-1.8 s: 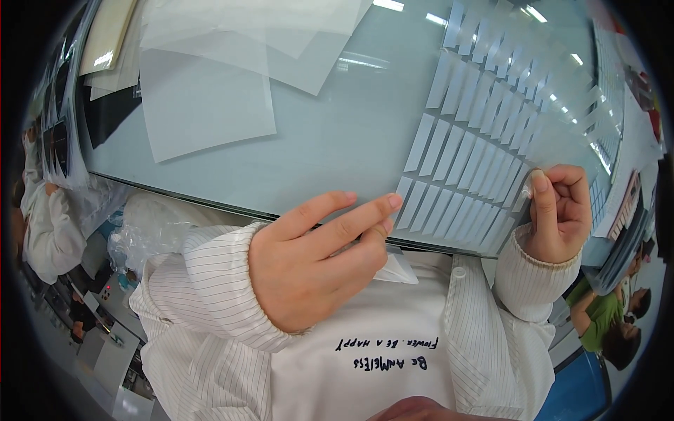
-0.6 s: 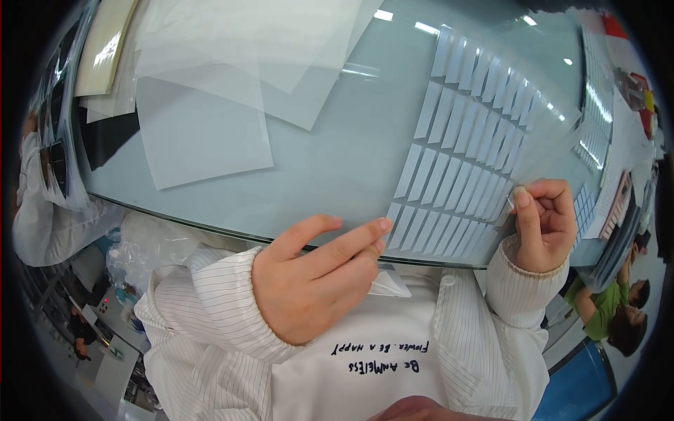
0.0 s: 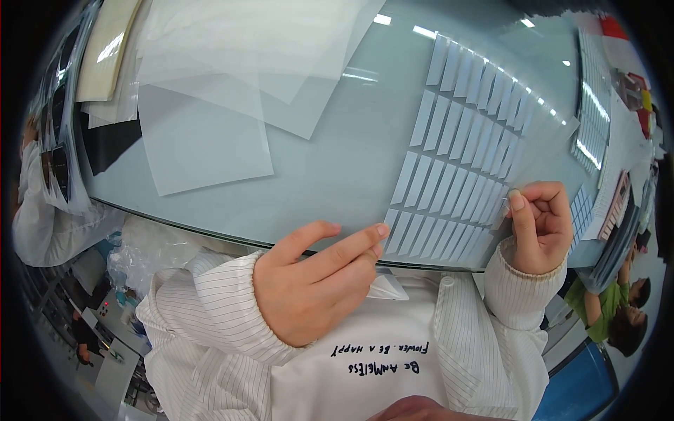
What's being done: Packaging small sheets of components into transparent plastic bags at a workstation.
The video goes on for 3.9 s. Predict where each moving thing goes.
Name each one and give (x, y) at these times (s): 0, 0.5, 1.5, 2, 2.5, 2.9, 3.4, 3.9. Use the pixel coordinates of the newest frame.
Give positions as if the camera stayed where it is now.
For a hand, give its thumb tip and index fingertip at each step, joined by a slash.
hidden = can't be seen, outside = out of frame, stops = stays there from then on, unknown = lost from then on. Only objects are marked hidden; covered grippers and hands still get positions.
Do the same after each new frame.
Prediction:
clear film with frosted strips: (482, 156) (477, 156) (467, 159) (463, 155) (449, 157) (448, 152) (451, 149) (458, 156)
white cloth-wrapped pad: (383, 286) (384, 286) (374, 291) (379, 256) (442, 73) (382, 261) (437, 250) (500, 58)
left hand: (346, 273)/(355, 275) (345, 275)/(354, 273) (332, 291)/(354, 280) (363, 263)/(387, 262) (415, 69)/(450, 64) (354, 260)/(397, 262) (407, 250)/(450, 242) (493, 61)/(503, 64)
right hand: (515, 199)/(522, 196) (516, 197)/(521, 196) (513, 191)/(520, 188) (504, 186)/(512, 181) (492, 185)/(499, 180) (492, 176)/(497, 172) (493, 175)/(497, 168) (526, 179)/(524, 172)

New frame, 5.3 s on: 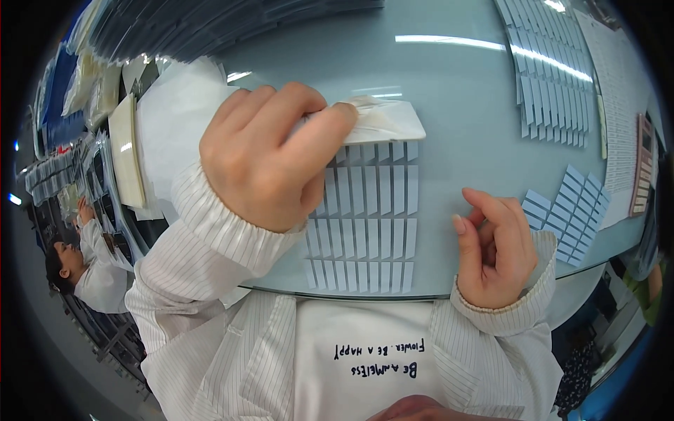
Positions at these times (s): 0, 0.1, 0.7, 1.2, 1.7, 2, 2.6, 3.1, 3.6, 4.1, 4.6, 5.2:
clear film with frosted strips: (363, 205) (363, 205) (363, 205) (363, 205) (363, 205) (363, 205) (363, 205) (363, 205) (366, 198) (340, 217) (350, 222) (364, 244)
white cloth-wrapped pad: (366, 120) (367, 137) (326, 113) (321, 306) (247, 242) stops
left hand: (314, 134)/(337, 114) (314, 142)/(332, 124) (282, 131)/(288, 130) (303, 304)/(310, 303) (349, 291)/(355, 269) (353, 288)/(358, 267) (354, 288)/(368, 265) (355, 286)/(365, 266) (356, 286)/(369, 265) (357, 285)/(369, 266) (346, 288)/(360, 270) (343, 283)/(362, 265)
right hand: (462, 217)/(468, 195) (462, 215)/(471, 192) (471, 191)/(478, 168) (455, 153)/(455, 93) (438, 95)/(429, 59) (443, 80)/(443, 61) (430, 99)/(434, 79) (434, 96)/(435, 61) (451, 88)/(446, 73) (409, 177)/(395, 171) (339, 303)/(320, 308) (329, 350)/(308, 350)

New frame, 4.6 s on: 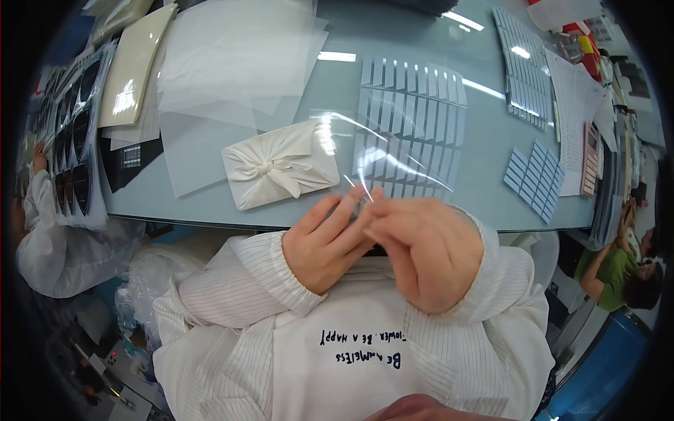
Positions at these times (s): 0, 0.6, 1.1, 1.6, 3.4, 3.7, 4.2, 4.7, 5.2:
clear film with frosted strips: (395, 153) (396, 185) (365, 204) (366, 214) (313, 249) (296, 260) (355, 201) (403, 139) (403, 139)
left hand: (360, 242)/(379, 219) (360, 234)/(388, 209) (366, 234)/(394, 202) (381, 220)/(410, 191) (353, 238)/(388, 208) (339, 254)/(372, 214) (340, 242)/(376, 207) (361, 206)/(393, 171) (366, 209)/(385, 161)
right hand: (381, 234)/(377, 225) (367, 296)/(362, 282) (371, 295)/(376, 278) (366, 282)/(381, 277) (327, 345)/(329, 338) (315, 366)/(315, 363) (362, 304)/(359, 291) (459, 117)/(474, 85) (461, 227)/(454, 186)

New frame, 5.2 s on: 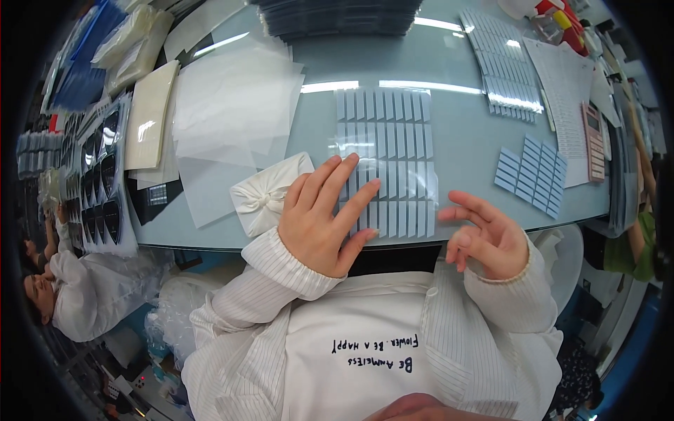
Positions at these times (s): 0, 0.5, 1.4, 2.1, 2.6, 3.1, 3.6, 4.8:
sheet of light blue strips: (386, 160) (514, 97) (505, 67) stops
clear film with frosted strips: (386, 160) (514, 97) (506, 61) hidden hidden hidden hidden hidden
sheet of light blue strips: hidden hidden outside (394, 158) stops
clear film with frosted strips: hidden hidden hidden hidden (148, 110) (153, 117) (173, 108) (315, 263)
translucent white backing sheet: hidden hidden hidden hidden (148, 110) (153, 117) (173, 108) (319, 261)
left hand: (363, 229)/(372, 183) (320, 226)/(328, 183) outside (433, 251)/(428, 232) (182, 135)/(164, 114) (147, 163)/(141, 156) (158, 193)/(154, 183) (350, 231)/(342, 196)
right hand: (455, 235)/(447, 197) (552, 132)/(549, 125) (553, 127)/(556, 120) (408, 184)/(408, 125) (411, 182)/(409, 127) (439, 150)/(439, 141) (424, 215)/(417, 185) (377, 246)/(365, 215)

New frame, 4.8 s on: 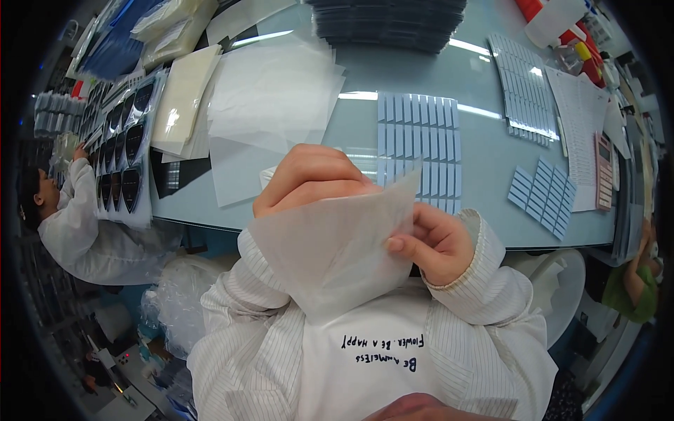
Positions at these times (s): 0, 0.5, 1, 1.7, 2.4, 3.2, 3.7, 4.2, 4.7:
white cloth-wrapped pad: (269, 177) (269, 177) (269, 177) (269, 177) (354, 285) (372, 267) stops
clear film with frosted strips: (337, 244) (401, 151) (393, 129) (536, 103) (461, 141) (451, 140) stops
translucent white backing sheet: (337, 247) (366, 201) (327, 174) (274, 100) (274, 100) hidden hidden hidden hidden
left hand: (371, 221)/(370, 184) (348, 229)/(348, 182) (346, 195)/(318, 164) (231, 96)/(206, 85) (332, 296)/(354, 276) (354, 274)/(368, 262) (354, 272)/(360, 263) (355, 270)/(359, 263) unknown
right hand: (392, 241)/(383, 212) (443, 193)/(475, 152) (445, 200)/(450, 192) (548, 156)/(547, 156) (489, 166)/(491, 165) stops

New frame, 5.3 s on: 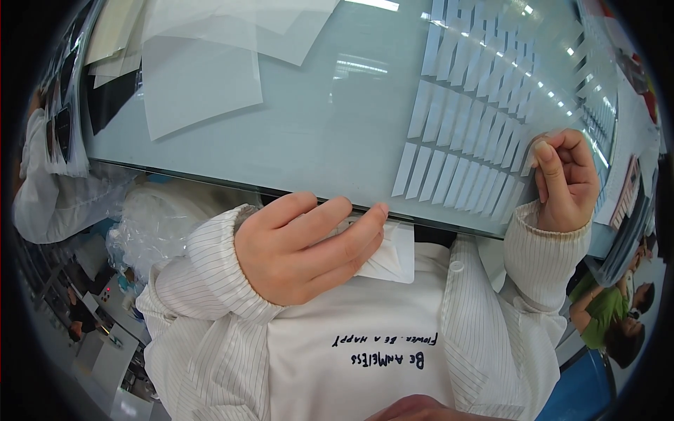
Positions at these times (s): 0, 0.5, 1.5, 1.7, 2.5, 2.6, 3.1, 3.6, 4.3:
white cloth-wrapped pad: (379, 252) (379, 252) (384, 248) (386, 249) (400, 258) (400, 258) (399, 262) stops
clear film with frosted strips: (517, 93) (517, 95) (517, 98) (518, 100) (519, 102) (518, 103) (516, 105) (514, 106) (508, 112)
left hand: (336, 236)/(365, 225) (345, 229)/(353, 225) (343, 225)/(358, 217) (343, 226)/(364, 215) (360, 235)/(377, 223) (359, 236)/(376, 224) (358, 240)/(374, 227) (356, 241)/(372, 229) (362, 246)/(375, 231)
right hand: (542, 142)/(544, 137) (543, 143)/(545, 137) (540, 146)/(543, 141) (539, 147)/(544, 142) (537, 152)/(545, 148) (537, 153)/(545, 149) (535, 155)/(543, 151) stops

